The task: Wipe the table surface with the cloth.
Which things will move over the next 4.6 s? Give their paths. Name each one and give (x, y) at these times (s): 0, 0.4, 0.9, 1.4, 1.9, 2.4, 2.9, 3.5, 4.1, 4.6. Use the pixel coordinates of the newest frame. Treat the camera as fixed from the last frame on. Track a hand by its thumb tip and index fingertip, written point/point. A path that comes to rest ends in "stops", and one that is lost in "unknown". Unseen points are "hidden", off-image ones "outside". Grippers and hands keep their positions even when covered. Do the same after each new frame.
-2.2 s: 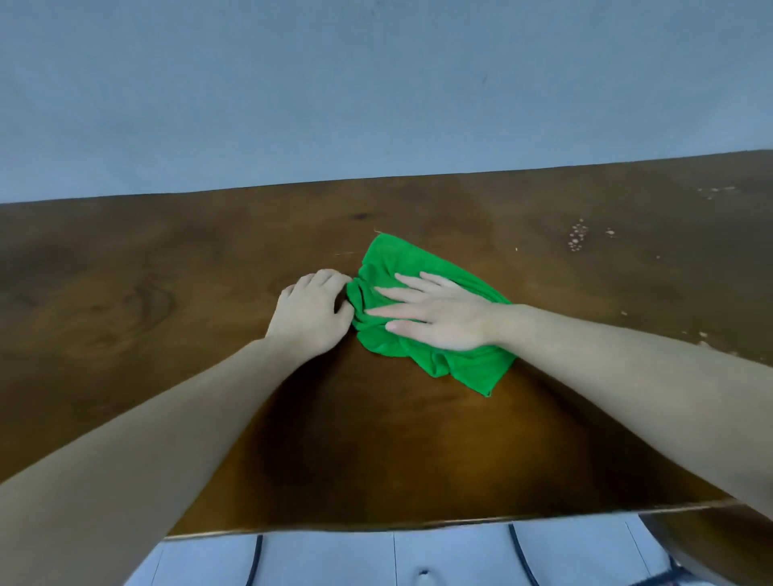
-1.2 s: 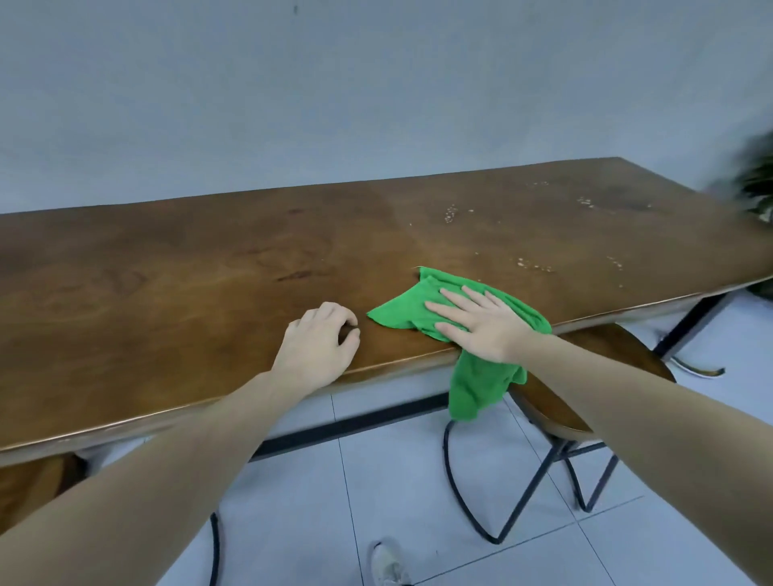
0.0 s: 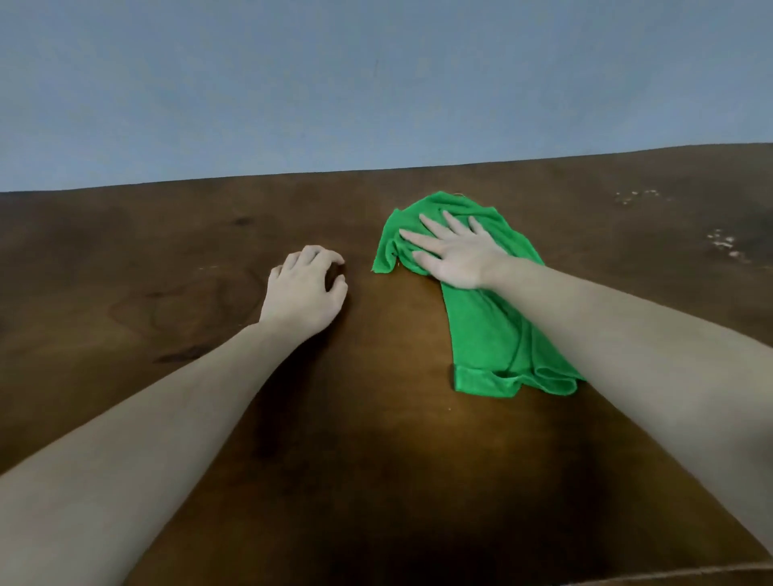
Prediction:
green cloth: (483, 296) (463, 303) (413, 238) (428, 218) (466, 233) (511, 340) (511, 445) (734, 515) (706, 423) (617, 272)
left hand: (341, 274)/(341, 260) (342, 264)/(337, 250) (348, 270)/(342, 254) (346, 271)/(343, 253) (345, 272)/(342, 256) (393, 330)/(392, 304) (409, 459)/(412, 422) (506, 518)/(507, 485) (577, 351)/(559, 324) (536, 262)/(525, 252)
right hand: (414, 250)/(402, 231) (378, 282)/(354, 265) (340, 212)/(324, 200) (381, 188)/(376, 175) (443, 215)/(421, 209) (484, 332)/(454, 308) (459, 439)/(430, 395) (673, 486)/(633, 428) (613, 343)/(578, 311) (561, 214)/(539, 201)

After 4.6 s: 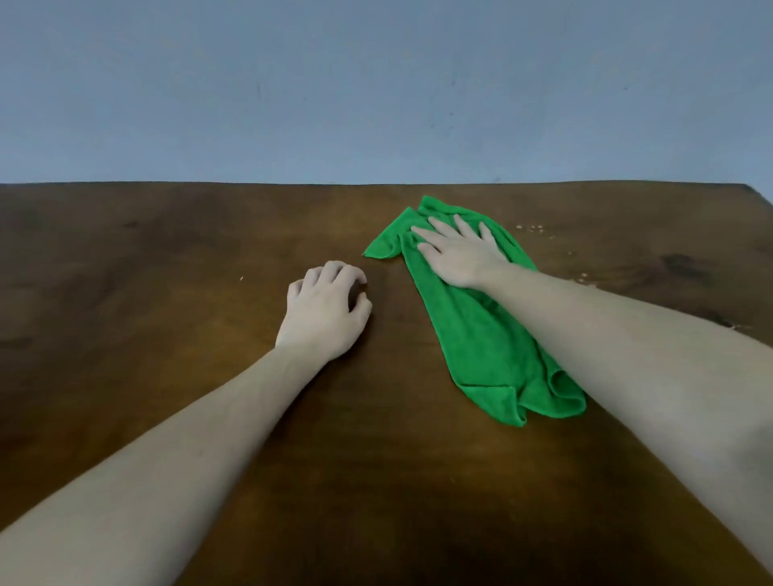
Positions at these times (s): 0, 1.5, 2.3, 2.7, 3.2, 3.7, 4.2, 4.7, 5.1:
green cloth: (483, 309) (486, 234) (520, 241) (524, 241) (537, 467) outside outside (725, 551) (677, 336)
left hand: (365, 291)/(365, 279) (363, 287)/(368, 272) (448, 295)/(447, 271) (442, 294)/(442, 274) (446, 411)/(441, 419) outside/(425, 581) outside/(507, 575) (575, 423)/(563, 391) (558, 300)/(542, 280)
right hand: (422, 243)/(414, 228) (465, 208)/(455, 201) (484, 232)/(475, 208) (488, 237)/(478, 217) (478, 478)/(455, 412) outside/(492, 491) outside/(554, 573) (628, 487)/(585, 419) (631, 280)/(609, 255)

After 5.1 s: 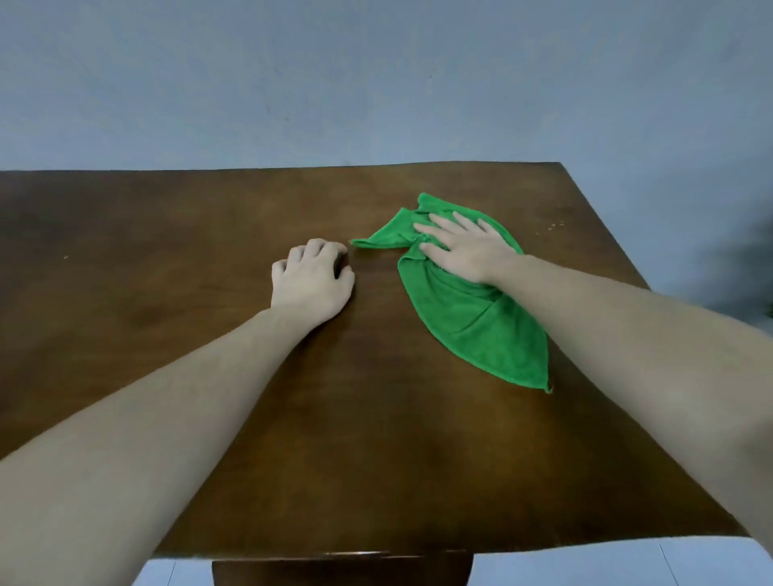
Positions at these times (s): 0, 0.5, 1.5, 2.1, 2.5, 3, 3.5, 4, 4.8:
green cloth: (469, 292) (433, 260) (450, 202) (468, 267) (516, 261) (549, 263) (489, 207) (537, 208) (534, 410)
left hand: (347, 263)/(345, 247) (347, 233)/(343, 223) (354, 230)/(348, 223) (356, 231)/(349, 222) (438, 251)/(437, 236) (489, 222)/(480, 210) (486, 216)/(474, 206) (486, 215)/(473, 204) (485, 310)/(493, 304)
right hand: (422, 244)/(417, 225) (371, 232)/(354, 216) (425, 183)/(416, 171) (440, 267)/(420, 242) (491, 236)/(482, 215) (513, 230)/(497, 209) (453, 185)/(431, 175) (525, 186)/(517, 171) (478, 403)/(455, 353)

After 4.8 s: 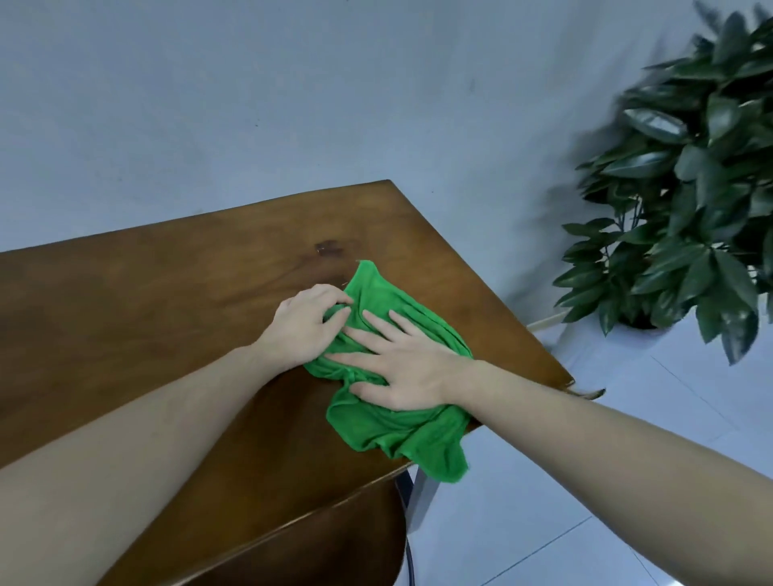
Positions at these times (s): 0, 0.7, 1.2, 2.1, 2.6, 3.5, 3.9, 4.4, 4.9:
green cloth: (396, 372) (490, 380) (463, 314) (399, 231) (400, 229) (546, 410) (521, 383) (490, 403) (466, 415)
left hand: (345, 308)/(353, 302) (380, 357)/(390, 337) (389, 281)/(390, 270) (389, 217)/(383, 210) (390, 217)/(388, 216) (465, 352)/(474, 335) (466, 367)/(477, 348) (455, 375)/(472, 355) (323, 453)/(360, 419)
right hand: (353, 382)/(327, 348) (460, 363)/(450, 330) (419, 264)/(413, 243) (386, 202)/(395, 183) (387, 199)/(396, 183) (534, 354)/(522, 335) (543, 361)/(588, 355) (504, 377)/(566, 389) (464, 404)/(526, 417)

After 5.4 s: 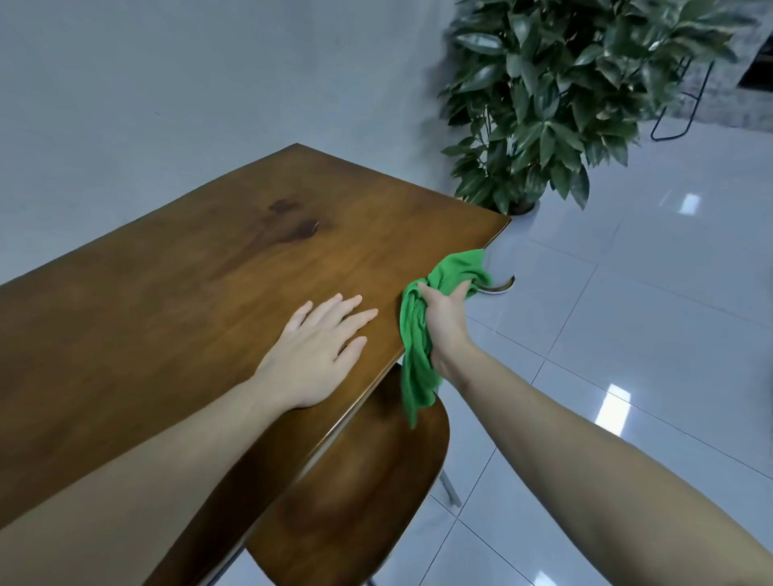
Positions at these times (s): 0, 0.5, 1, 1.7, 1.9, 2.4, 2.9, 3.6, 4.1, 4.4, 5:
green cloth: (425, 312) (462, 262) (359, 392) (368, 380) (322, 429) (305, 458) (306, 450) outside outside outside outside
left hand: (360, 334)/(374, 307) (360, 334)/(373, 308) (318, 372)/(342, 349) (207, 501)/(248, 453) (208, 502)/(247, 455) (204, 497)/(240, 454) outside/(128, 546) outside outside outside outside
right hand: (418, 284)/(468, 280) (458, 245)/(499, 240) (351, 364)/(396, 329) (355, 366)/(403, 324) (311, 400)/(366, 362) (290, 414)/(364, 374) (281, 439)/(367, 398) outside (122, 580)/(261, 522) outside outside

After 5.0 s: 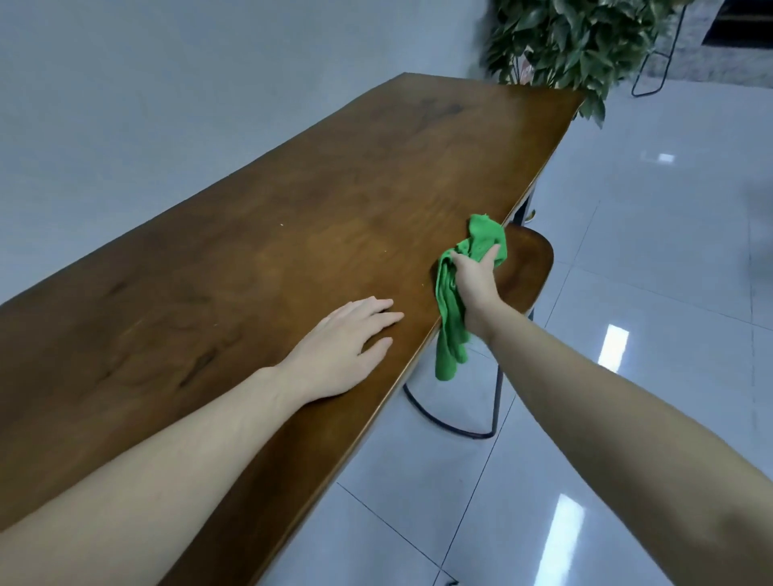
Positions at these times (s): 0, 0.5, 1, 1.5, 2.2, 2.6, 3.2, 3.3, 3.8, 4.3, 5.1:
green cloth: (461, 284) (367, 421) (361, 433) (315, 484) (299, 506) outside outside outside outside outside hidden
left hand: (389, 336)/(403, 309) (278, 435)/(303, 393) (211, 544)/(245, 483) outside/(203, 549) outside/(191, 574) outside outside outside outside outside unknown
right hand: (450, 253)/(499, 246) (354, 380)/(423, 354) (349, 392)/(420, 368) (309, 449)/(383, 423) (279, 467)/(372, 441) outside outside outside outside outside unknown

